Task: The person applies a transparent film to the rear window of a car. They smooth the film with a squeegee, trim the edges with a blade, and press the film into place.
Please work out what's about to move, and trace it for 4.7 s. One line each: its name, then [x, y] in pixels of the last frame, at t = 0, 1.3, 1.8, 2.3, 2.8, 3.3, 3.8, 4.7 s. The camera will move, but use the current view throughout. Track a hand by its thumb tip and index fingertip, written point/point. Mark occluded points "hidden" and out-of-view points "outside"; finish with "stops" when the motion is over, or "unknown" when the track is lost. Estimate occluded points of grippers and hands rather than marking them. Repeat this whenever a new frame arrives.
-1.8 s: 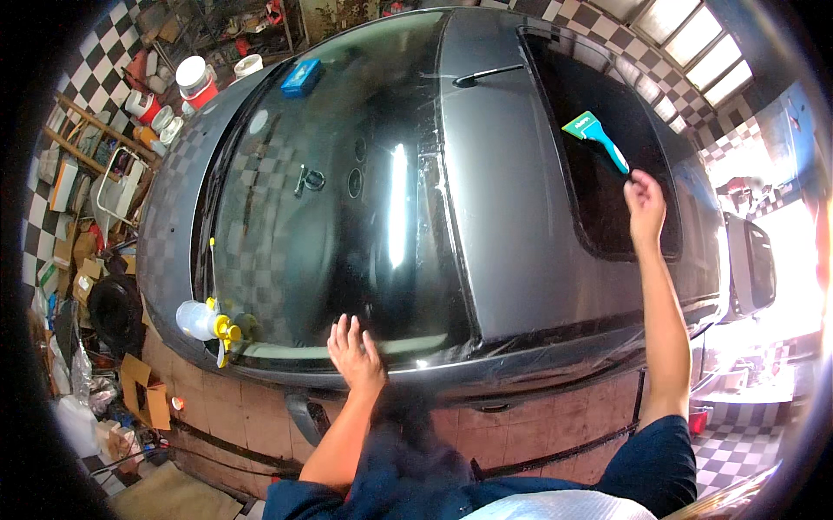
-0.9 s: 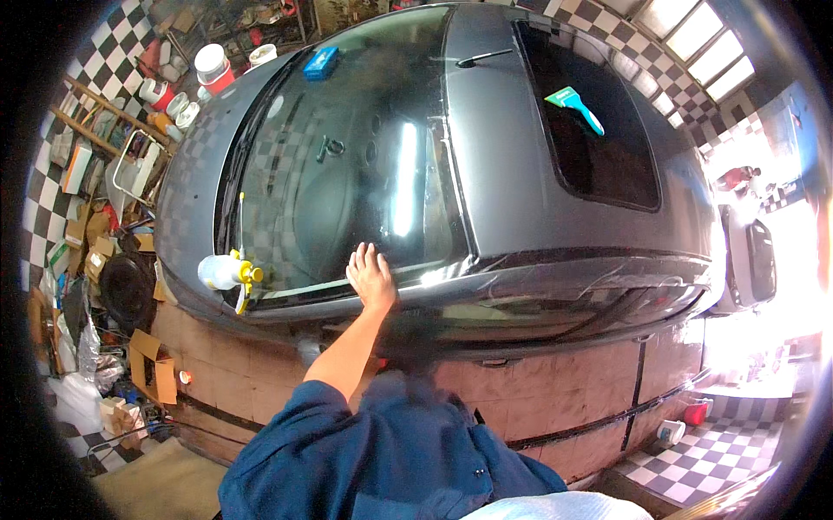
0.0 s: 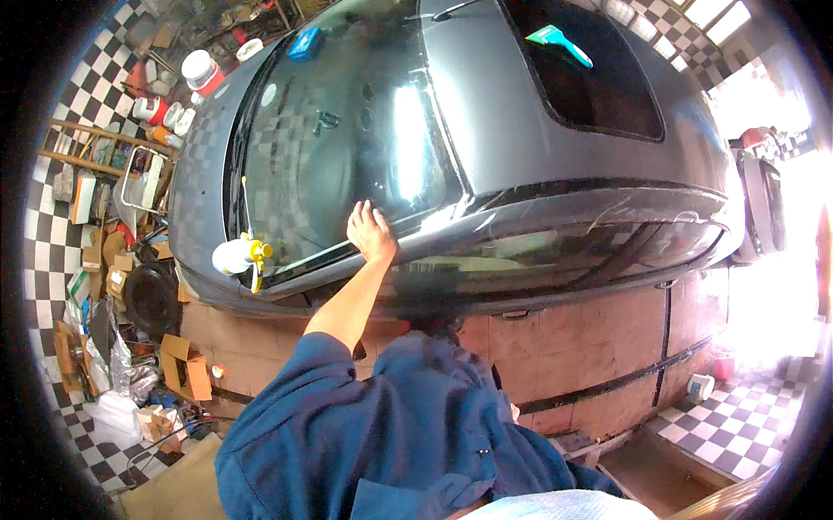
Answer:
dark utility knife: hidden [562, 282] [554, 150] [552, 156] [553, 178] [550, 175] [547, 172] [551, 168]
left hand: [375, 212]/[367, 202] [378, 213]/[366, 204] [381, 215]/[369, 206] [473, 69]/[470, 63] [446, 26]/[452, 18] [446, 26]/[450, 18] [446, 28]/[450, 19] [425, 47]/[425, 33]
right hand: [497, 397]/[493, 396] [563, 272]/[563, 268] [557, 156]/[559, 145] [555, 165]/[558, 153] [556, 190]/[559, 164] [552, 186]/[558, 163] [550, 186]/[557, 159] [554, 173]/[560, 161]

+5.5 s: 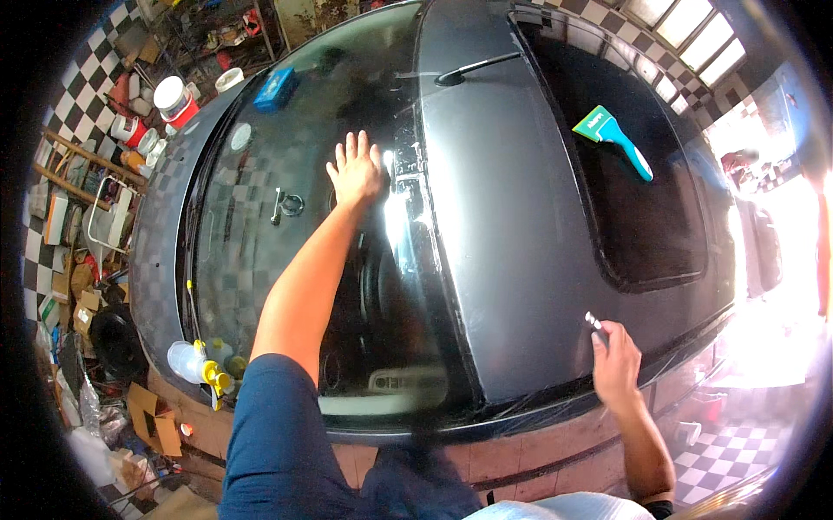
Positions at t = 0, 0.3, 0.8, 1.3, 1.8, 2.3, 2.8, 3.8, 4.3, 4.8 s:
turquoise squeegee: [614, 136] [614, 136] [570, 107] [498, 81] [504, 77] [498, 79] [486, 81] [528, 95] [556, 115] [556, 115]
dark utility knife: [596, 325] [669, 178] [612, 114] [534, 71] [543, 67] [537, 68] [527, 72] [574, 98] [520, 107] [468, 96]
right hand: [600, 334]/[606, 323] [659, 182]/[667, 164] [607, 124]/[605, 105] [528, 81]/[520, 63] [536, 76]/[528, 59] [530, 76]/[522, 60] [527, 79]/[519, 64] [566, 107]/[565, 88] [534, 108]/[519, 95] [485, 98]/[486, 94]

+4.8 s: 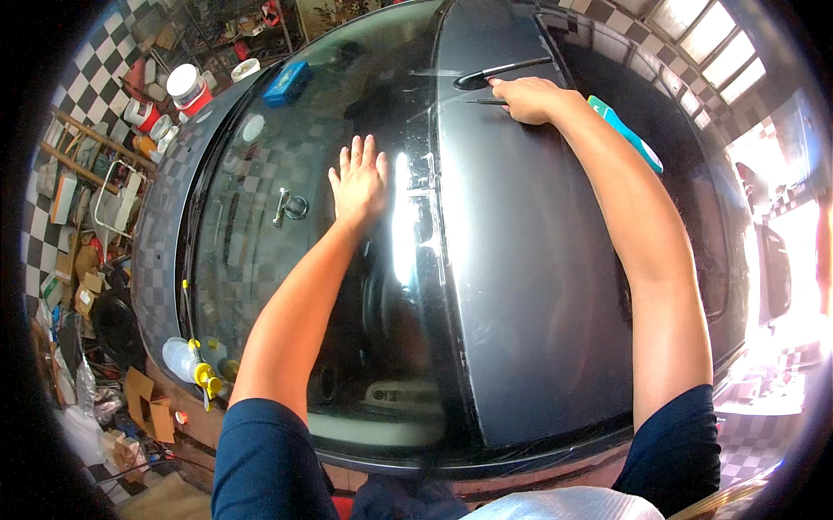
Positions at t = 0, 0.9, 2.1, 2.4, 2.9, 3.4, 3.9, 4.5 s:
dark utility knife: [492, 101] [525, 67] [479, 86] [477, 75] [480, 80] [471, 89] stops
right hand: [511, 105]/[512, 101] [518, 95]/[522, 84] [483, 92]/[478, 80] [486, 84]/[486, 71] [490, 87]/[490, 76] [483, 94]/[479, 80] stops

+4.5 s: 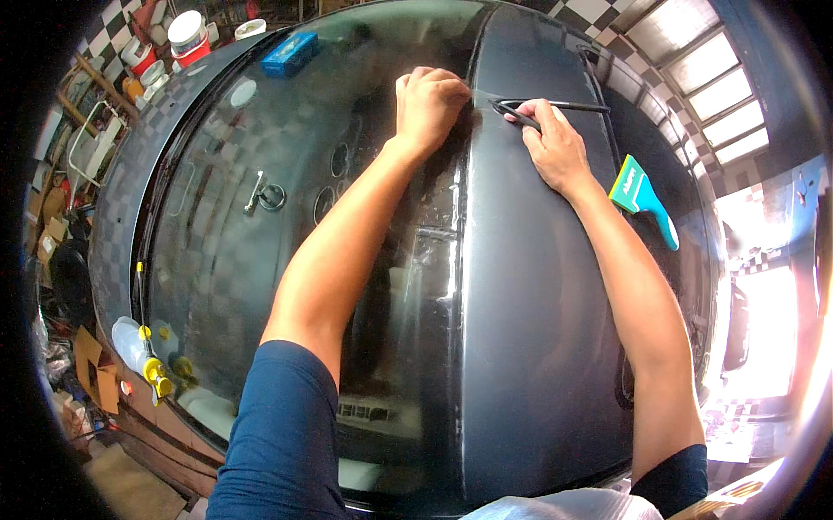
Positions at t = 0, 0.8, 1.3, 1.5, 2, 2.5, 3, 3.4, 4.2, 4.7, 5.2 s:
dark utility knife: [518, 116] [518, 115] [525, 108] [523, 105] [520, 105] [585, 96] [572, 119] [545, 116] [530, 121] [522, 120] [519, 118]
left hand: [463, 99]/[466, 94] [446, 94]/[455, 89] [497, 146]/[497, 115] [502, 142]/[496, 113] [502, 142]/[506, 113] [501, 139]/[498, 112] [498, 137]/[494, 110] [496, 138]/[486, 110] stops
right hand: [531, 127]/[526, 111] [531, 126]/[528, 110] [533, 119]/[531, 104] [531, 116]/[532, 100] [526, 110]/[530, 97] [594, 113]/[592, 92] [588, 137]/[582, 119] [553, 128]/[565, 132] [549, 136]/[555, 138] [543, 132]/[544, 133] [543, 134]/[540, 131]

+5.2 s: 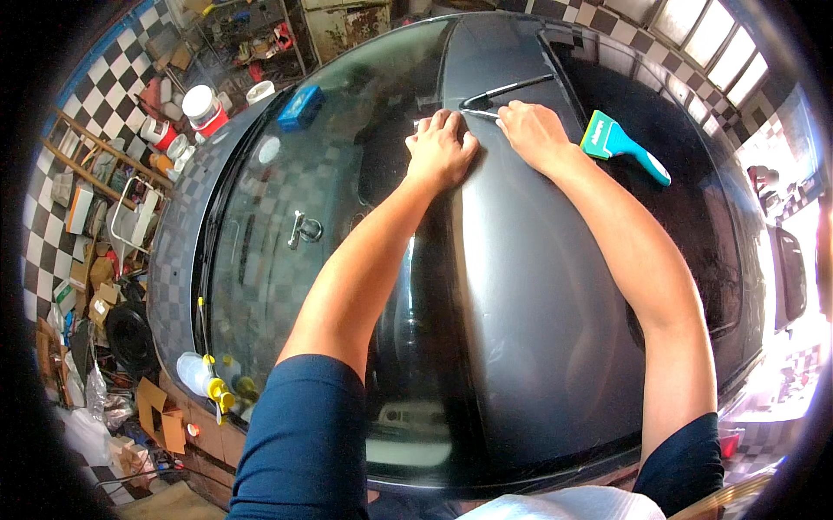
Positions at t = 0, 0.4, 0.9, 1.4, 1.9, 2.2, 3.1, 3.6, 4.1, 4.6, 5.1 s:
dark utility knife: [484, 114] [484, 114] [484, 114] [487, 115] [491, 117] [492, 117] [499, 109] [502, 111] [505, 107] stops
right hand: [507, 120]/[506, 120] [507, 119]/[507, 120] [507, 121]/[507, 121] [503, 122]/[512, 122] [508, 122]/[514, 121] [512, 122]/[518, 120] [517, 112]/[523, 108] [519, 114]/[522, 108] [524, 109]/[529, 106] [532, 102]/[527, 97] [539, 97]/[531, 94]

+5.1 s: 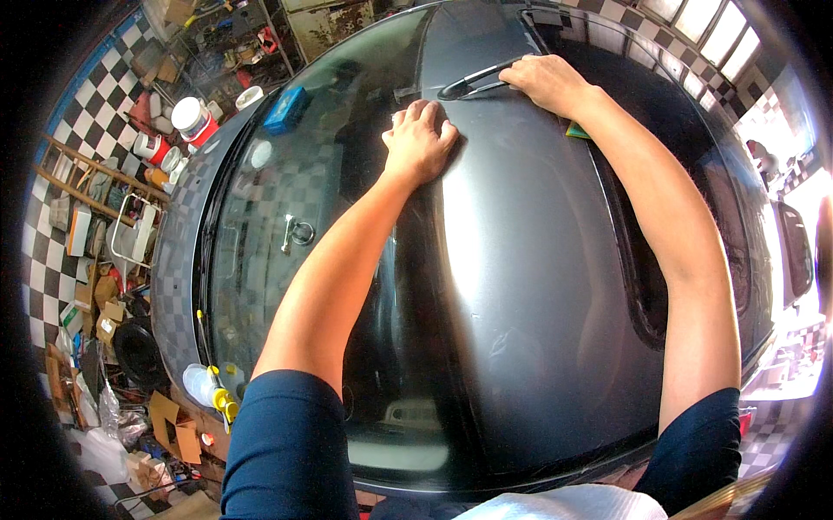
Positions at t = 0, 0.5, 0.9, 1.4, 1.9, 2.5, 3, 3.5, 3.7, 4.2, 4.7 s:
dark utility knife: [489, 87] [491, 86] [491, 85] [488, 78] [487, 76] [488, 77] [525, 100] [505, 119] stops
right hand: [521, 79]/[512, 76] [526, 71]/[519, 72] [526, 71]/[524, 72] [518, 68]/[525, 70] [518, 64]/[523, 66] [520, 66]/[525, 68] [548, 119]/[555, 110] [496, 110]/[502, 118] stops

